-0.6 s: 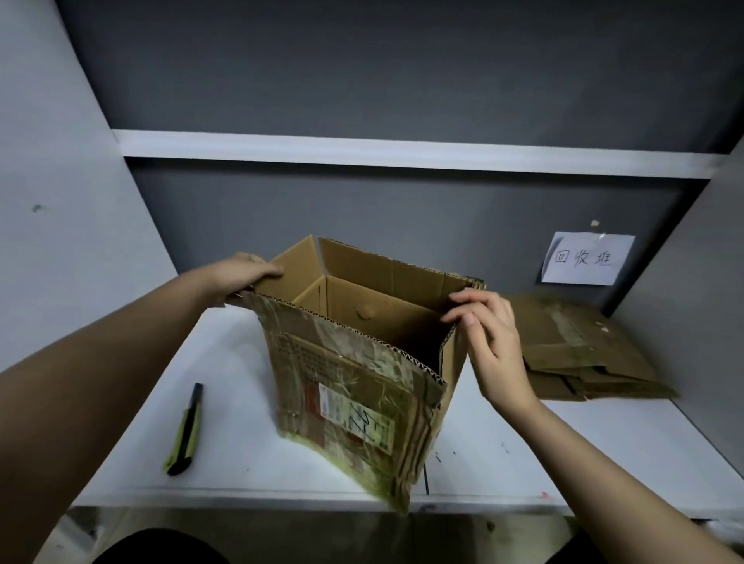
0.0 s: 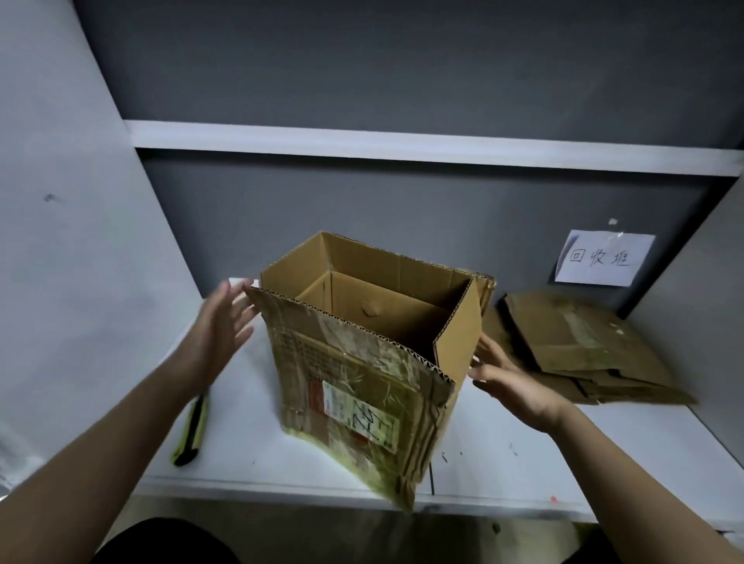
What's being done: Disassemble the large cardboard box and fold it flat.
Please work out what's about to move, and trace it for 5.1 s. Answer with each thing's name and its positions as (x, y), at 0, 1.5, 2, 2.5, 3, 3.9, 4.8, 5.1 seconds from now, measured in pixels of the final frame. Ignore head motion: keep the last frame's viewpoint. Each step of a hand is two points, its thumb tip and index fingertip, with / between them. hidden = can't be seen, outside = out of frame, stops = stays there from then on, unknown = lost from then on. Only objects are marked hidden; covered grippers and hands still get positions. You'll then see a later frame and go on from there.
brown cardboard box with shipping label: (366, 366) (363, 410) (361, 426) (360, 431) (362, 435) (383, 432) (565, 333) (573, 348)
left hand: (232, 279)/(260, 279) (278, 369)/(260, 381) (311, 401)/(291, 375) (315, 437)/(297, 401) (287, 432)/(273, 405) (281, 420)/(283, 428) (471, 321)/(476, 328) (497, 330)/(496, 338)
right hand: (465, 376)/(463, 328) (430, 375)/(450, 371) (412, 407)/(431, 379) (398, 428)/(411, 398) (432, 420)/(444, 394) (480, 409)/(478, 420) outside/(712, 354) (664, 376)/(654, 375)

